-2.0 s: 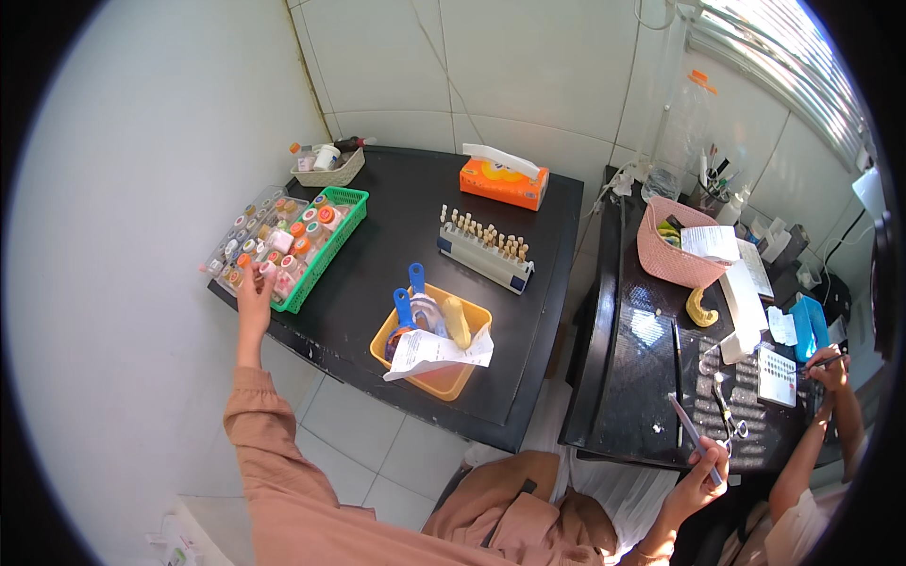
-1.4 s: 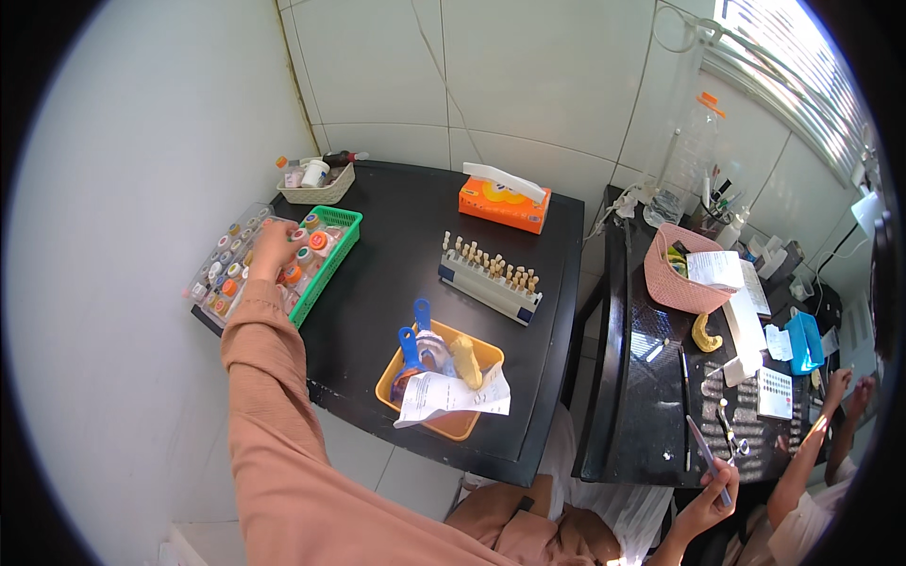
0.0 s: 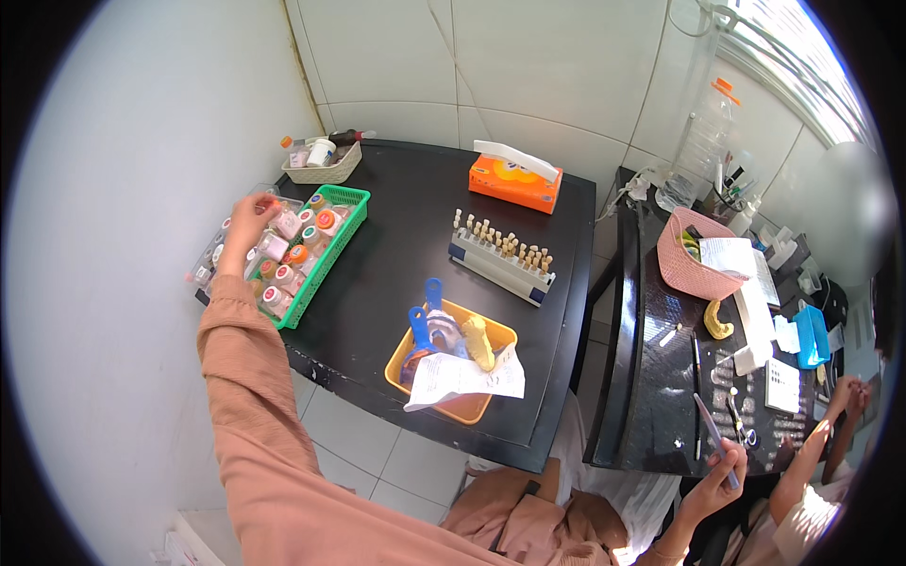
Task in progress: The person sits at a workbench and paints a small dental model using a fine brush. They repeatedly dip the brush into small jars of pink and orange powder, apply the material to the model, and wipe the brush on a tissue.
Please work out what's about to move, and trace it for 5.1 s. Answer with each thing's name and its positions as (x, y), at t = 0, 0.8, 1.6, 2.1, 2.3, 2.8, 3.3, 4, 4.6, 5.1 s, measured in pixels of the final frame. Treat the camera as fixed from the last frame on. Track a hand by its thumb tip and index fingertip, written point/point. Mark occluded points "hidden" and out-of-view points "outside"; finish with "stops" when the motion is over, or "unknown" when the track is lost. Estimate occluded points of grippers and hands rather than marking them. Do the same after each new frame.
pink powder jar with orange flip cap: (282, 221) (595, 369) (681, 443) (669, 447) (673, 453) (660, 441) (659, 442) (662, 452) stops
lavender-handled spatula: (715, 440) (731, 433) (719, 425) (710, 405) (716, 400) (752, 434) (722, 480) (712, 471) stops
left hand: (278, 207)/(274, 200) (602, 364)/(590, 320) (693, 465)/(694, 424) (680, 466)/(690, 422) (677, 477)/(683, 431) (675, 466)/(673, 422) (673, 463)/(675, 422) (673, 472)/(683, 432) stops
right hand: (734, 451)/(721, 446) (715, 455)/(714, 442) (675, 471)/(709, 431) (687, 450)/(706, 429) (703, 445)/(708, 428) (733, 471)/(737, 457) (731, 490)/(737, 484) (729, 469)/(715, 469) (736, 464)/(719, 465) (734, 462)/(717, 464)

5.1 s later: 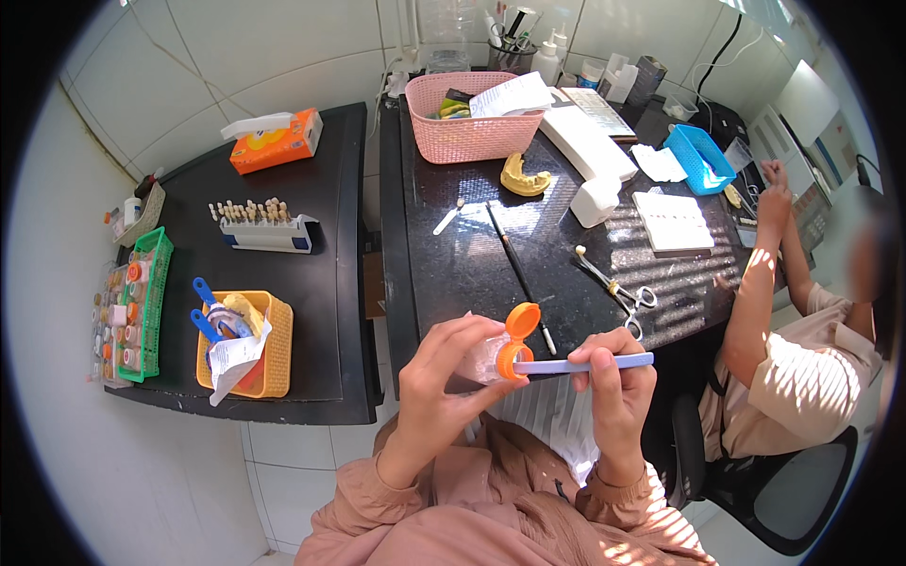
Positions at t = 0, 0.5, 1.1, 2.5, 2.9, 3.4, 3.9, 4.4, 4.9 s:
pink powder jar with orange flip cap: (491, 359) (492, 359) (491, 358) (488, 357) (488, 358) (452, 335) (448, 337) (454, 343) (454, 354)
left hand: (524, 381)/(497, 329) (524, 382)/(496, 329) (521, 381)/(497, 329) (521, 378)/(494, 327) (519, 377)/(490, 327) (489, 349)/(439, 302) (489, 352)/(435, 296) (494, 355)/(429, 297) (471, 362)/(440, 317)
right hand: (600, 350)/(577, 358) (601, 340)/(577, 351) (604, 329)/(582, 342) (630, 356)/(613, 362) (637, 354)/(617, 362) (608, 350)/(594, 356) (577, 388)/(575, 383) (568, 392)/(567, 379) (588, 385)/(590, 380)

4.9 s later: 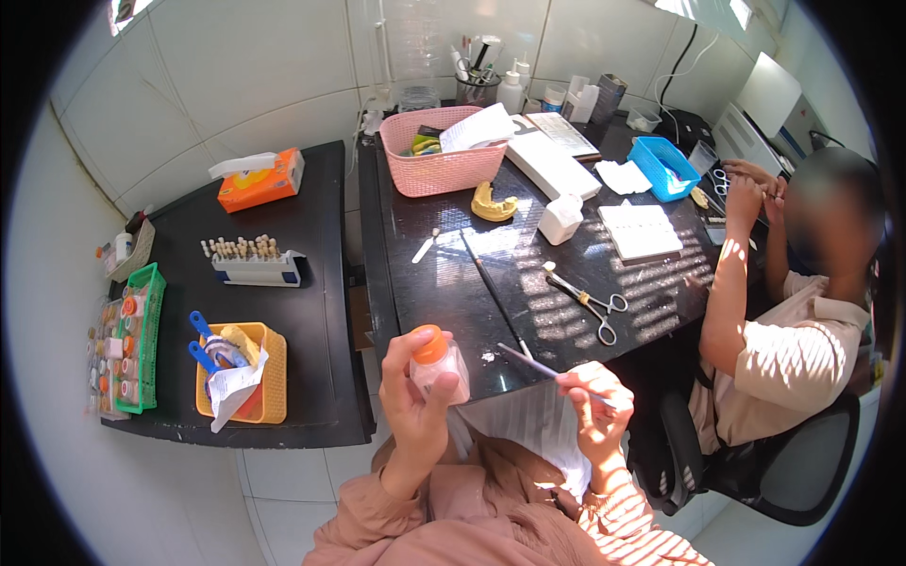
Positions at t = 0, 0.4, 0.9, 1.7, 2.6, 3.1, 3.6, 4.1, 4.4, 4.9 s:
pink powder jar with orange flip cap: (439, 368) (346, 417) (84, 342) (114, 327) (107, 338) hidden hidden hidden hidden hidden
lavender-handled spatula: (555, 375) (569, 362) (558, 348) (548, 351) (578, 330) (633, 296) (595, 262) (604, 277) stops
left hand: (455, 374)/(424, 336) (351, 428)/(320, 388) (88, 326)/(78, 330) (128, 325)/(113, 313) (117, 338)/(107, 330) (83, 324)/(73, 318) (168, 524)/(155, 507) (452, 310)/(452, 303) (439, 310)/(443, 314) (446, 312)/(444, 318)
right hand: (569, 389)/(570, 385) (589, 373)/(575, 372) (582, 361)/(567, 357) (568, 360)/(556, 352) (601, 336)/(586, 328) (654, 307)/(648, 309) (625, 270)/(623, 268) (548, 313)/(554, 288) (497, 307)/(493, 280) (509, 316)/(504, 290)

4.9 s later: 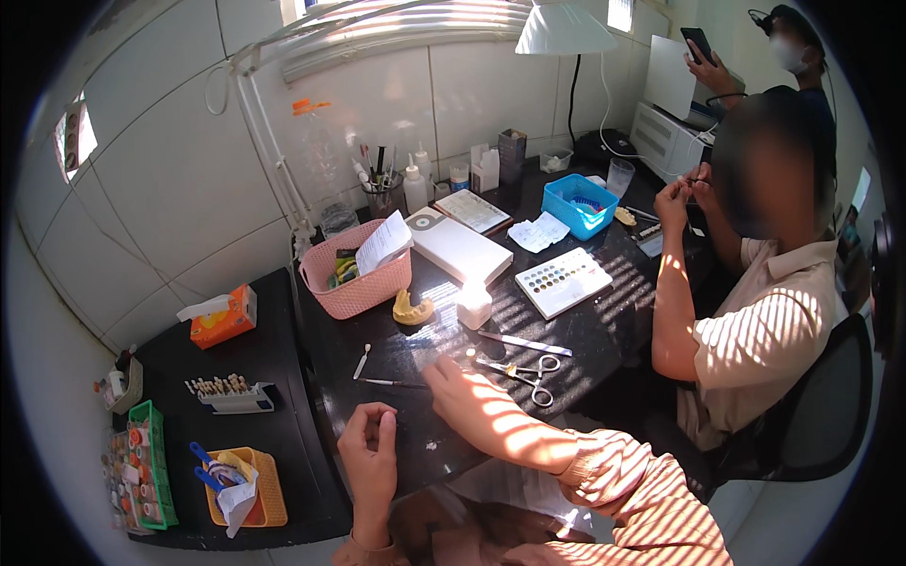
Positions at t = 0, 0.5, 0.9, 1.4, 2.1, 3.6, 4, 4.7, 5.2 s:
fine black brush: (419, 386) (504, 393) (618, 312) (611, 316) (597, 317) (591, 324) (608, 292) (514, 223) (434, 168)
right hand: (447, 403)/(435, 382) (514, 386)/(490, 359) (634, 309)/(610, 315) (602, 301)/(588, 296) (586, 314)/(584, 304) (575, 321)/(568, 315) (587, 293)/(584, 280) (500, 236)/(497, 215) (416, 185)/(423, 165)

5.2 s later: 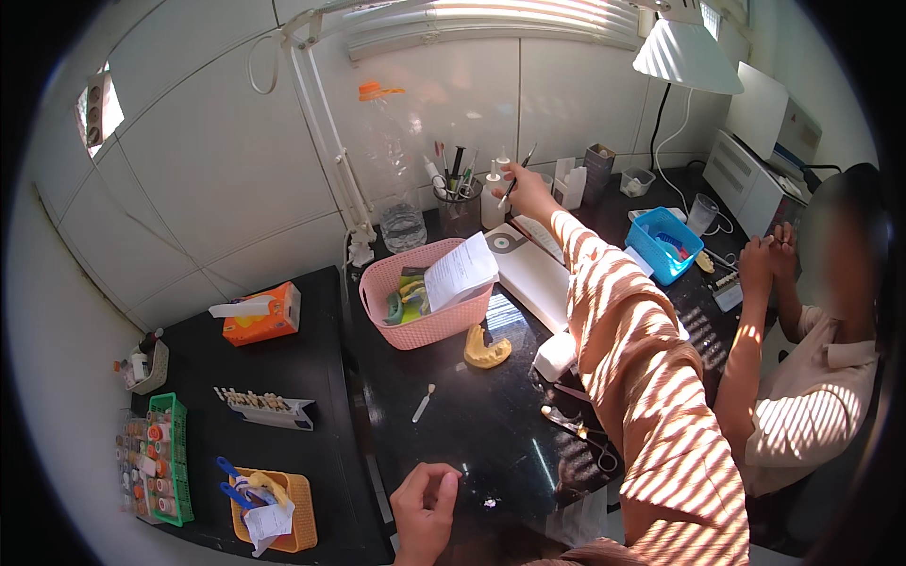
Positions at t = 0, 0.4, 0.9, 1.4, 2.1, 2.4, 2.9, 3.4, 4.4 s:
fine black brush: (517, 177) (536, 169) (616, 183) (673, 208) (622, 542) (583, 533) (588, 473) (606, 198) (513, 189)
white squeeze bottle with nozzle: (493, 201) (507, 189) (581, 207) (637, 247) outside outside (537, 522) (588, 231) (498, 201)
left hand: (452, 474)/(453, 477) (455, 474)/(456, 477) (448, 466)/(450, 471) (442, 466)/(445, 471) (542, 521)/(513, 477) (535, 531)/(519, 492) (526, 514)/(516, 468) (442, 479)/(425, 456) (445, 480)/(435, 470)
right hand: (494, 193)/(503, 171) (509, 182)/(517, 168) (585, 172)/(578, 168) (621, 205)/(622, 182) (564, 522)/(527, 477) (536, 548)/(492, 476) (536, 514)/(508, 443) (572, 212)/(590, 169) (489, 204)/(505, 187)

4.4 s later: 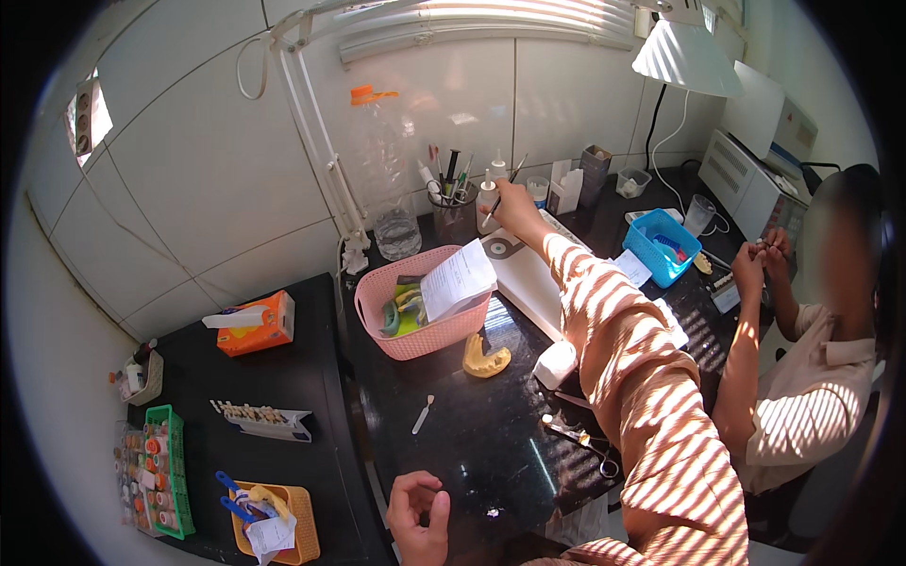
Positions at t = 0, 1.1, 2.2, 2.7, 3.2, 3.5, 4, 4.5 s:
fine black brush: (503, 194) (613, 286) (503, 442) (503, 442) (508, 454) (526, 447) (534, 437) (527, 437)
tall dark gray carton: (595, 175) (595, 175) (590, 174) (591, 178) (598, 142) (607, 142) (647, 184) (654, 229)
left hand: (445, 492)/(433, 483) (436, 488)/(427, 479) (445, 487)/(436, 478) (467, 488)/(472, 475) (477, 471)/(492, 451) (486, 457)/(497, 438) (494, 444)/(497, 424) (460, 476)/(460, 459)
right hand: (479, 210)/(494, 191) (617, 303)/(612, 284) (596, 185)/(603, 167) (598, 168)/(602, 157) (608, 131)/(614, 119) (624, 128)/(626, 115) (672, 155)/(674, 125) (674, 211)/(676, 189)

